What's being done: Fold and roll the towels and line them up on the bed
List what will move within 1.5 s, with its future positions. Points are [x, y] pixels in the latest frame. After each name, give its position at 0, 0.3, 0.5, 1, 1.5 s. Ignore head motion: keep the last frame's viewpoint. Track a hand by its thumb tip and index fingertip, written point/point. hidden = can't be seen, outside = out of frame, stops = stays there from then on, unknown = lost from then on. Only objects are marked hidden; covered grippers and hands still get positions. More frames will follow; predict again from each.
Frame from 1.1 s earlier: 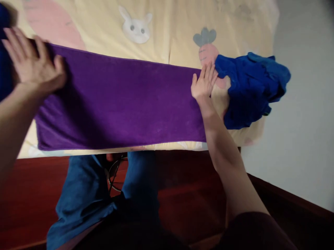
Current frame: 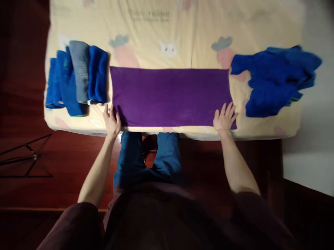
purple towel: [171, 97] [169, 103] [168, 105] [163, 111] [167, 115]
left hand: [118, 114]/[113, 106] [114, 126]/[110, 122] [113, 124]/[111, 122] [109, 128]/[109, 127] [130, 165]/[134, 158]
right hand: [217, 110]/[224, 102] [163, 169]/[160, 161] [166, 179]/[163, 171] [178, 190]/[175, 181] [192, 171]/[186, 167]

